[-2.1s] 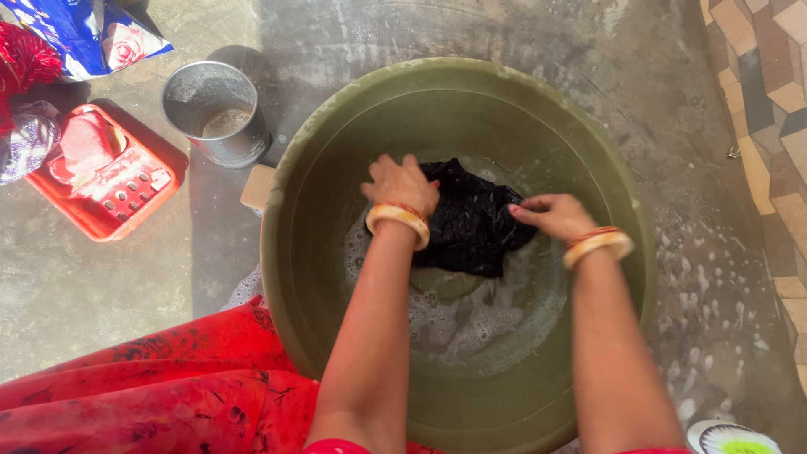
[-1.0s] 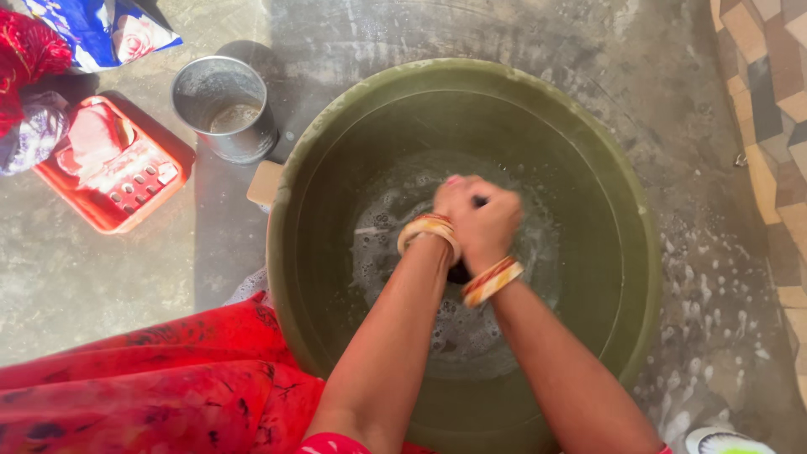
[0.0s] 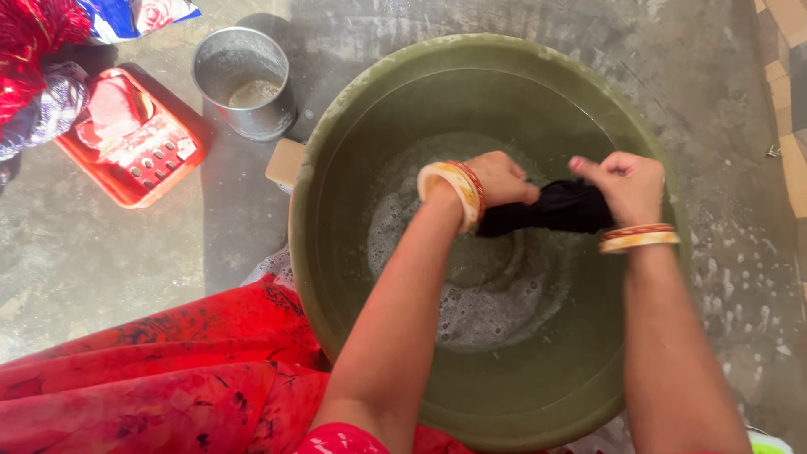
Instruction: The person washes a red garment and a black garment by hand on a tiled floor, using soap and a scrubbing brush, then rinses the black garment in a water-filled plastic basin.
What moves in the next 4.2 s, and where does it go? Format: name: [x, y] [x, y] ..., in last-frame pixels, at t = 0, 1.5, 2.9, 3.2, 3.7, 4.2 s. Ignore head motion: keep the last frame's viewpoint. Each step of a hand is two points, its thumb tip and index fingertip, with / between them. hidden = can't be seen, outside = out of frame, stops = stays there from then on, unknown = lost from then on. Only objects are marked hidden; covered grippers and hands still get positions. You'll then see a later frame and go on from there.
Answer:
black garment: [555, 208] [399, 242] [528, 204] [484, 212] [540, 208] [480, 196]
green plastic basin: [489, 242] [498, 247] [507, 252] stops
left hand: [527, 195]/[510, 201] [377, 117]/[358, 113] [526, 151]/[517, 161] [466, 190]/[449, 171] [535, 172]/[535, 189] [444, 186]/[433, 172]
right hand: [587, 165]/[599, 180] [402, 281]/[381, 249] [575, 144]/[572, 181] [520, 198]/[545, 180] [564, 158]/[569, 171] [440, 242]/[434, 209]

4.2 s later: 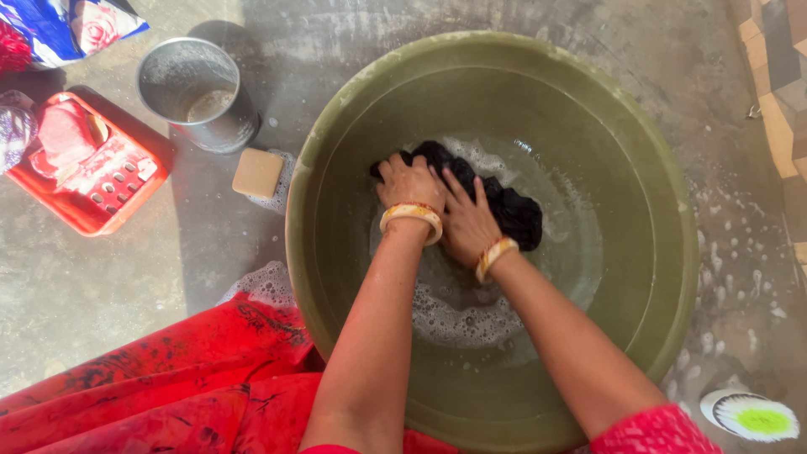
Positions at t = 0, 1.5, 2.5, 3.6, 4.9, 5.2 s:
black garment: [469, 189] [413, 196] [565, 175] [787, 236] [618, 305] [644, 330]
left hand: [431, 182]/[419, 168] [439, 175]/[409, 186] [589, 92]/[567, 112] [802, 186]/[800, 176] [582, 250]/[567, 233] [599, 274]/[575, 253]
right hand: [432, 239]/[423, 205] [399, 258]/[417, 199] [520, 423]/[508, 327] [755, 287]/[697, 259] [682, 313]/[684, 312] [731, 356]/[721, 349]

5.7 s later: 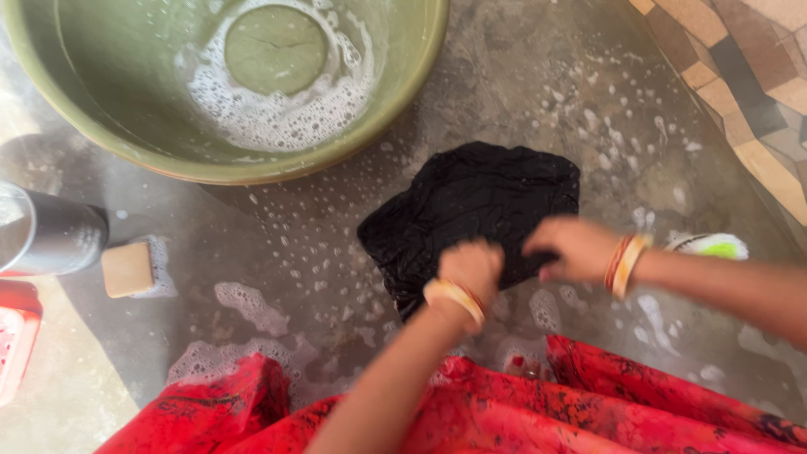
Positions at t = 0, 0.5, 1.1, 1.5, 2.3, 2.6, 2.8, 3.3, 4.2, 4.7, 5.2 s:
black garment: [477, 214] [472, 220] [492, 222] [499, 199] [565, 186] [567, 208] [545, 171] [509, 174] [511, 183] [572, 167] [533, 192]
left hand: [487, 281]/[487, 259] [497, 278]/[494, 266] [457, 191]/[468, 178] [446, 189]/[451, 184] [600, 253]/[620, 212] [570, 238]/[579, 189] [481, 181]/[466, 149] [439, 176]/[426, 152] [441, 125]/[449, 145] [508, 151]/[537, 194] [521, 129]/[524, 149]
right hand: [542, 279]/[525, 251] [543, 296]/[523, 261] [543, 203]/[559, 181] [562, 170]/[566, 167] [563, 171]/[559, 166] [603, 120]/[576, 128] [668, 86]/[633, 92] [589, 157]/[561, 158] [647, 113]/[610, 95] [636, 190]/[589, 71] [605, 212]/[556, 136]

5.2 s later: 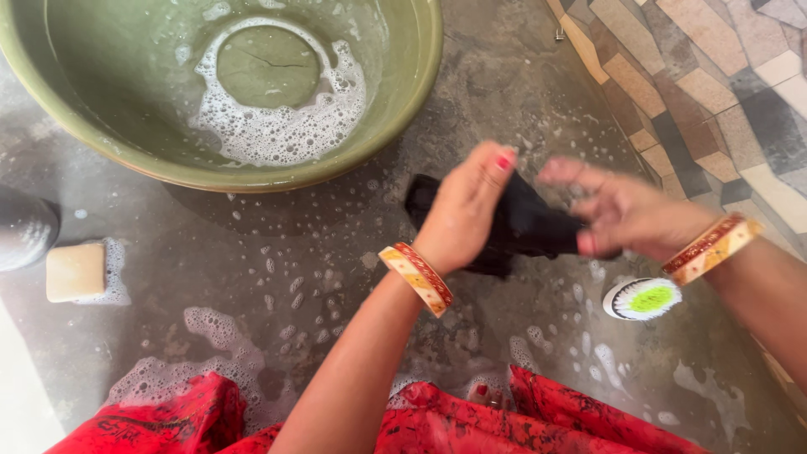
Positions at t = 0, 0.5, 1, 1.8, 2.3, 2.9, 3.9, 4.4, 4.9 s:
black garment: [517, 224] [531, 186] [515, 208] [446, 194] [472, 205] [476, 212] [451, 225] [463, 227] [471, 233]
tan soap bar: [76, 272] [76, 272] [76, 272] [76, 272] [66, 279] [256, 279] [501, 167] [518, 156] [532, 148]
left hand: [513, 165]/[512, 184] [554, 195]/[570, 108] [482, 160]/[489, 135] [451, 265]/[453, 237] [463, 293]/[464, 252] [466, 305]/[469, 266] [425, 321]/[416, 324] stops
right hand: [581, 248]/[538, 176] [556, 211]/[532, 192] [588, 148]/[584, 157] [488, 299]/[481, 286] [133, 316]/[73, 284] [281, 303]/[264, 293] [466, 184]/[475, 175] [492, 168]/[512, 159] [505, 151]/[516, 138]

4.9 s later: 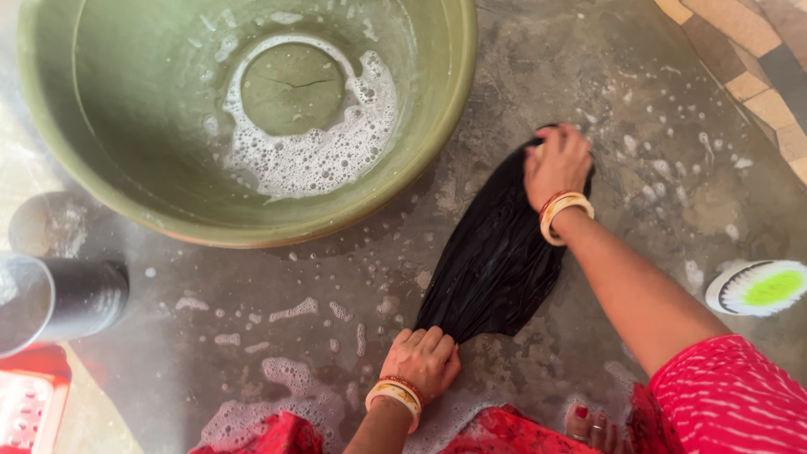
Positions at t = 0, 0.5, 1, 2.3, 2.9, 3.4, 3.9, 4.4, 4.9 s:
black garment: [498, 246] [504, 244] [499, 256] [504, 235] [470, 254] [474, 252] [477, 256] [494, 237] [488, 233]
tan soap bar: [555, 145] [568, 212] [491, 197] [494, 82] stops
white and green scrubbing brush: [759, 288] [759, 288] [759, 288] [759, 288] [759, 288] [759, 288] [702, 234] [436, 301] [471, 276]
left hand: [453, 347]/[442, 353] [456, 347]/[446, 353] [449, 359]/[442, 359] [403, 276]/[396, 284] [449, 347]/[454, 329] [451, 348]/[455, 327] [454, 341]/[452, 320] [449, 343]/[444, 337] [440, 355]/[443, 339]
right hand: [526, 147]/[538, 128] [542, 227]/[558, 208] [469, 231]/[472, 205] [522, 271]/[560, 224] [488, 201]/[480, 160] [599, 205]/[643, 166] [660, 242]/[718, 227] [449, 333]/[446, 278] [477, 314]/[451, 279]

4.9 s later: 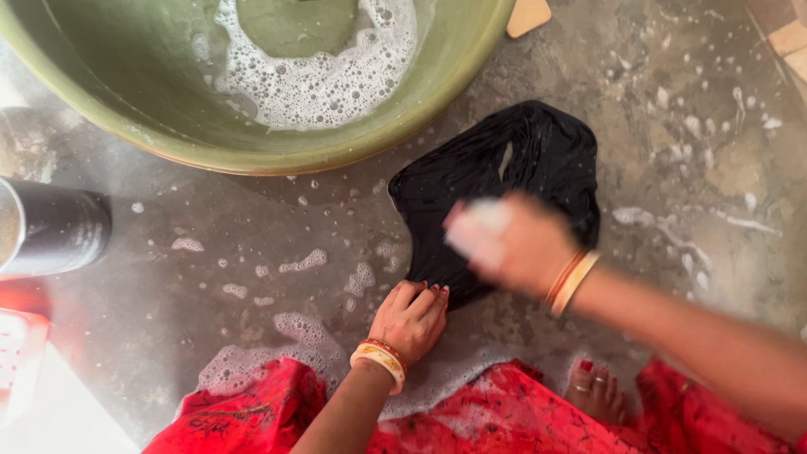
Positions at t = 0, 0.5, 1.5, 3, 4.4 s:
black garment: [498, 187] [490, 204] [529, 185] [502, 210] [545, 216]
white and green scrubbing brush: [479, 231] [561, 150] [495, 225] [579, 156] [722, 184]
left hand: [441, 310]/[445, 294] [424, 312]/[435, 304] [475, 276]/[441, 212] [456, 284]/[434, 290] [517, 169]/[521, 99]
right hand: [481, 270]/[457, 233] [531, 174]/[528, 131] [495, 246]/[492, 193] [542, 176]/[557, 134] [550, 150]/[603, 70]

